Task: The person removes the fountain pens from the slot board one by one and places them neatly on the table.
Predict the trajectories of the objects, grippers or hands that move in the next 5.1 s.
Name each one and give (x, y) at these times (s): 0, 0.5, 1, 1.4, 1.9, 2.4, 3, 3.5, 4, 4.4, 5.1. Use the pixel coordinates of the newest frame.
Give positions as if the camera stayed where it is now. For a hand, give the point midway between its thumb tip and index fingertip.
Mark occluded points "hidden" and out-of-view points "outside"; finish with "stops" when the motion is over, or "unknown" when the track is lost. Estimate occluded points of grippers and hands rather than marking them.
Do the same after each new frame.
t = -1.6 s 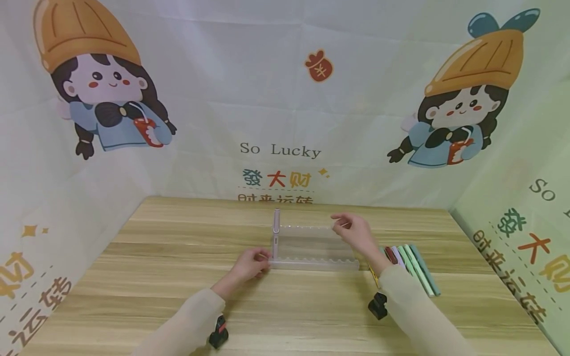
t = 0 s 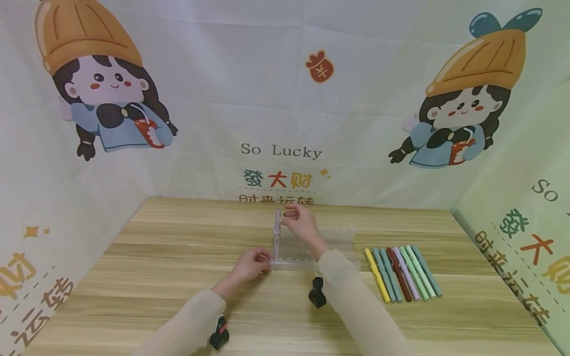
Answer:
pale pink fountain pen: (277, 236) (277, 236) (277, 236) (278, 234) (285, 233) (293, 233) (314, 239) (333, 242) (363, 241) (391, 243) (432, 257)
right hand: (277, 211) (273, 212) (272, 214) (274, 213) (280, 211) (288, 207) (306, 208) (323, 211) (349, 212) (372, 213) (407, 225)

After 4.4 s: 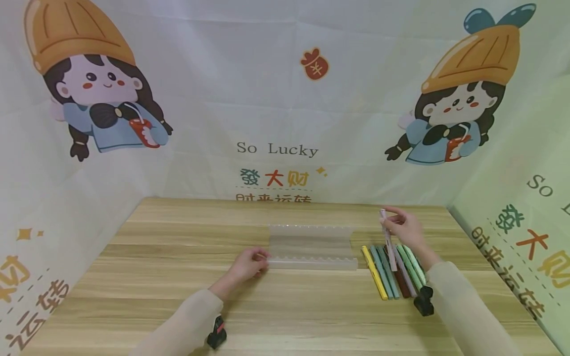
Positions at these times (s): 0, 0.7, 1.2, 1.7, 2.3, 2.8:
pale pink fountain pen: (388, 240) (429, 254) (437, 264) (436, 270) (430, 268) (430, 268)
right hand: (369, 211) (404, 223) (412, 235) (410, 242) stops

